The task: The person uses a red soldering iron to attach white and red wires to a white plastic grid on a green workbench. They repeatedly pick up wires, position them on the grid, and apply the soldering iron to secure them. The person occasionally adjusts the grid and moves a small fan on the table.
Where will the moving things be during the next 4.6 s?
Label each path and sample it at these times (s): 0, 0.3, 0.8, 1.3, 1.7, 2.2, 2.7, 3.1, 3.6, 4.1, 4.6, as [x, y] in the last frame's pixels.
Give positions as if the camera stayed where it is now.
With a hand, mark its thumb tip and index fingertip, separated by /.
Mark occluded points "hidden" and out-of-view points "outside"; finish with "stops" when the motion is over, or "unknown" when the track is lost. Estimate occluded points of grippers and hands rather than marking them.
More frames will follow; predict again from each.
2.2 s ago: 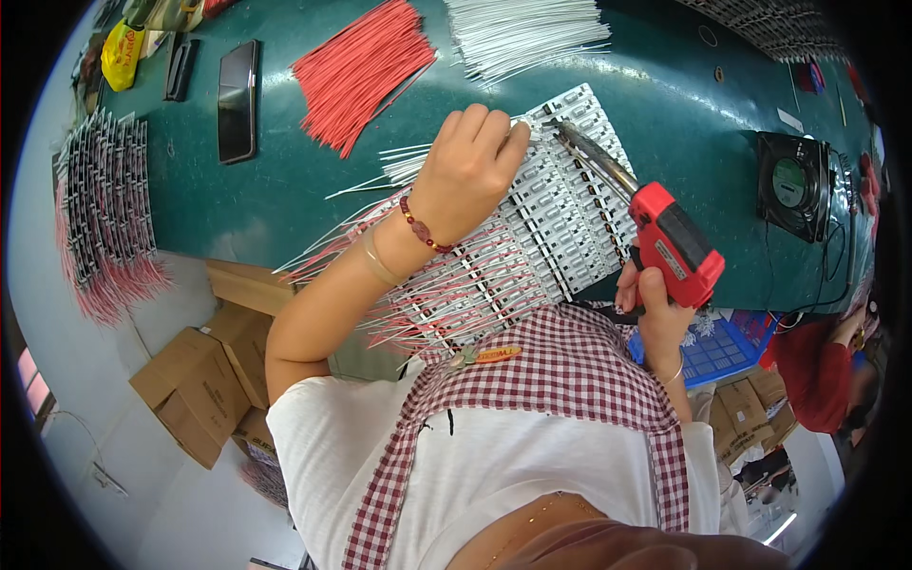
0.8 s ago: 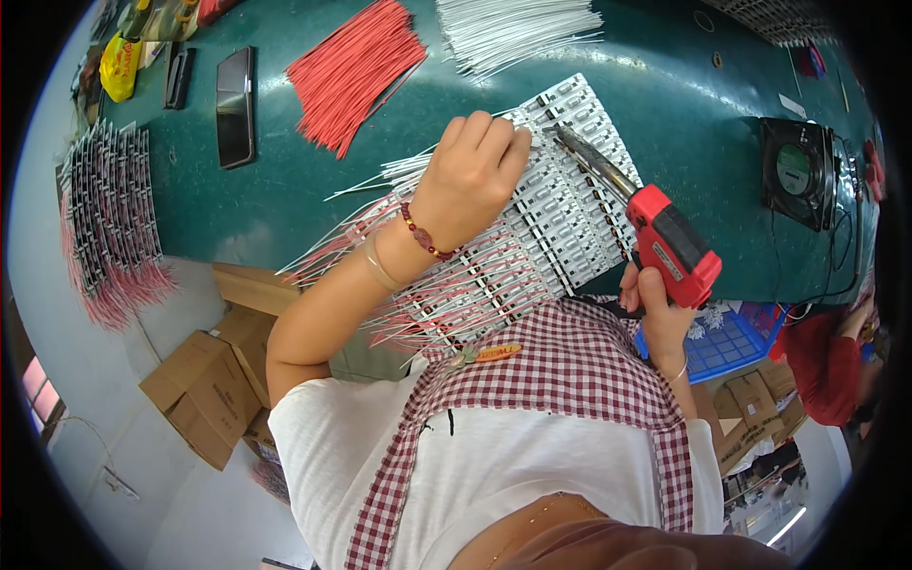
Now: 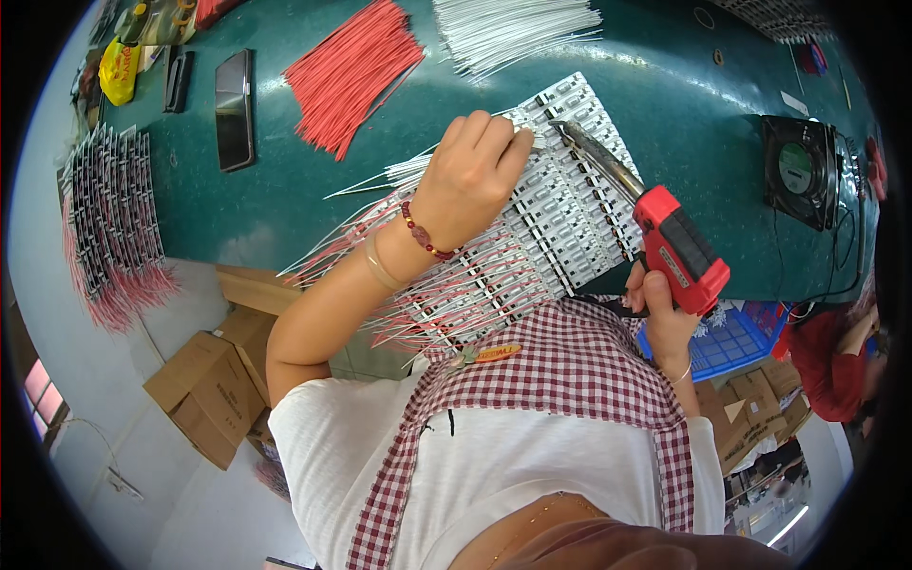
red soldering iron: [661, 225] [658, 227] [659, 229] [667, 226] [668, 241] [656, 241] [652, 244] [669, 250] [648, 253] [668, 266] [651, 264]
small bunch of white wires: [418, 170] [415, 170] [417, 168] [417, 168] [419, 182] [421, 181] [423, 181] [415, 173] [431, 187] [435, 195] [440, 192]
left hand: [509, 162]/[526, 136] [508, 164]/[528, 138] [509, 158]/[528, 136] [508, 158]/[527, 133] [510, 172]/[532, 145] [513, 174]/[533, 148] [514, 175]/[527, 153] [513, 174]/[531, 147] [518, 183]/[538, 156] [519, 190]/[543, 163] [524, 190]/[546, 165]
right hand: [647, 266]/[636, 270] [638, 270]/[636, 269] [628, 281]/[632, 270] [651, 271]/[647, 241] [654, 288]/[648, 249] [639, 282]/[631, 283] [628, 286]/[628, 282] [649, 298]/[646, 256] [626, 295]/[623, 289] [653, 315]/[647, 266] [630, 305]/[627, 296]

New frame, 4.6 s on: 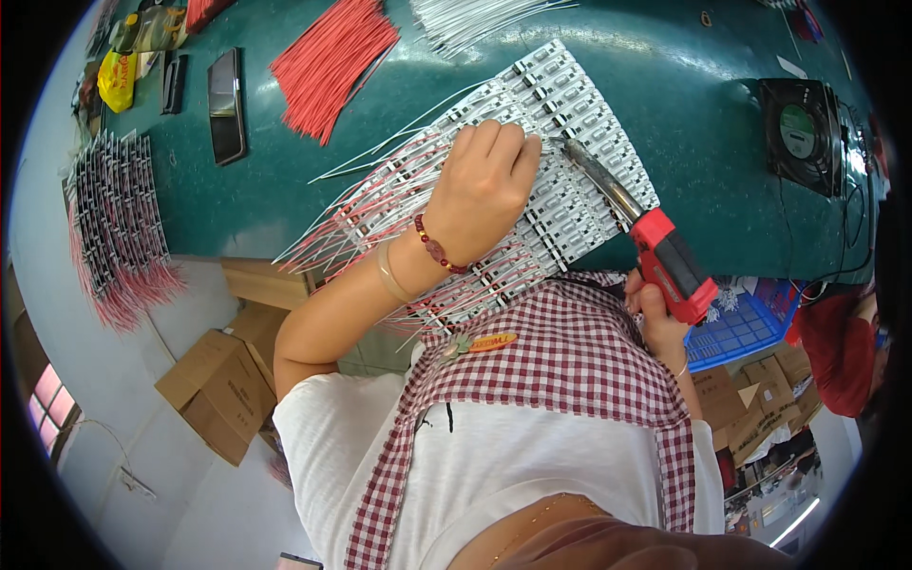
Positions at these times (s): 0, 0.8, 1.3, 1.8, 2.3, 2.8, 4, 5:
red soldering iron: [656, 242] [652, 252] [667, 257] [646, 244] [660, 250] [671, 259] [668, 270] [660, 282]
small bunch of white wires: [430, 174] [434, 182] [426, 180] [430, 176] [429, 173] [317, 252] [443, 193] [454, 201]
left hand: [517, 168]/[538, 141] [520, 178]/[540, 149] [512, 176]/[533, 149] [513, 172]/[532, 148] [512, 172]/[529, 146] [413, 201]/[426, 164] [528, 191]/[546, 168] [536, 205]/[560, 178]
right hand: [635, 286]/[632, 276] [629, 293]/[626, 286] [648, 299]/[635, 290] [624, 285]/[623, 279] [636, 294]/[630, 280] [647, 301]/[636, 286] [643, 310]/[635, 296] [641, 323]/[634, 303]

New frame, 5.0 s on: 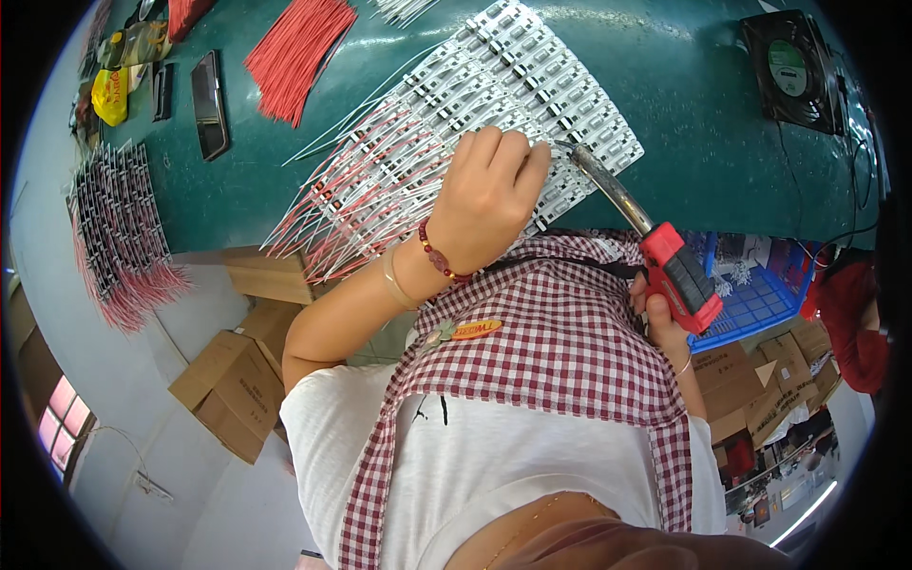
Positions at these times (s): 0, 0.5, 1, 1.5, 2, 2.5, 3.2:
red soldering iron: [664, 255] [672, 261] [663, 265] [671, 269] [674, 271] [669, 276] [670, 281]
small bunch of white wires: [435, 178] [434, 175] [442, 185] [441, 183] [442, 185] [451, 195] [453, 194]
left hand: [522, 177]/[544, 147] [519, 171]/[542, 148] [524, 181]/[551, 158] [526, 181]/[551, 159] [527, 180]/[550, 159] [536, 193]/[558, 169] [535, 191]/[556, 170]
right hand: [644, 300]/[637, 278] [642, 299]/[639, 283] [640, 304]/[637, 288] [645, 306]/[641, 294] [643, 307]/[640, 293] [644, 313]/[639, 299] [644, 313]/[640, 301]

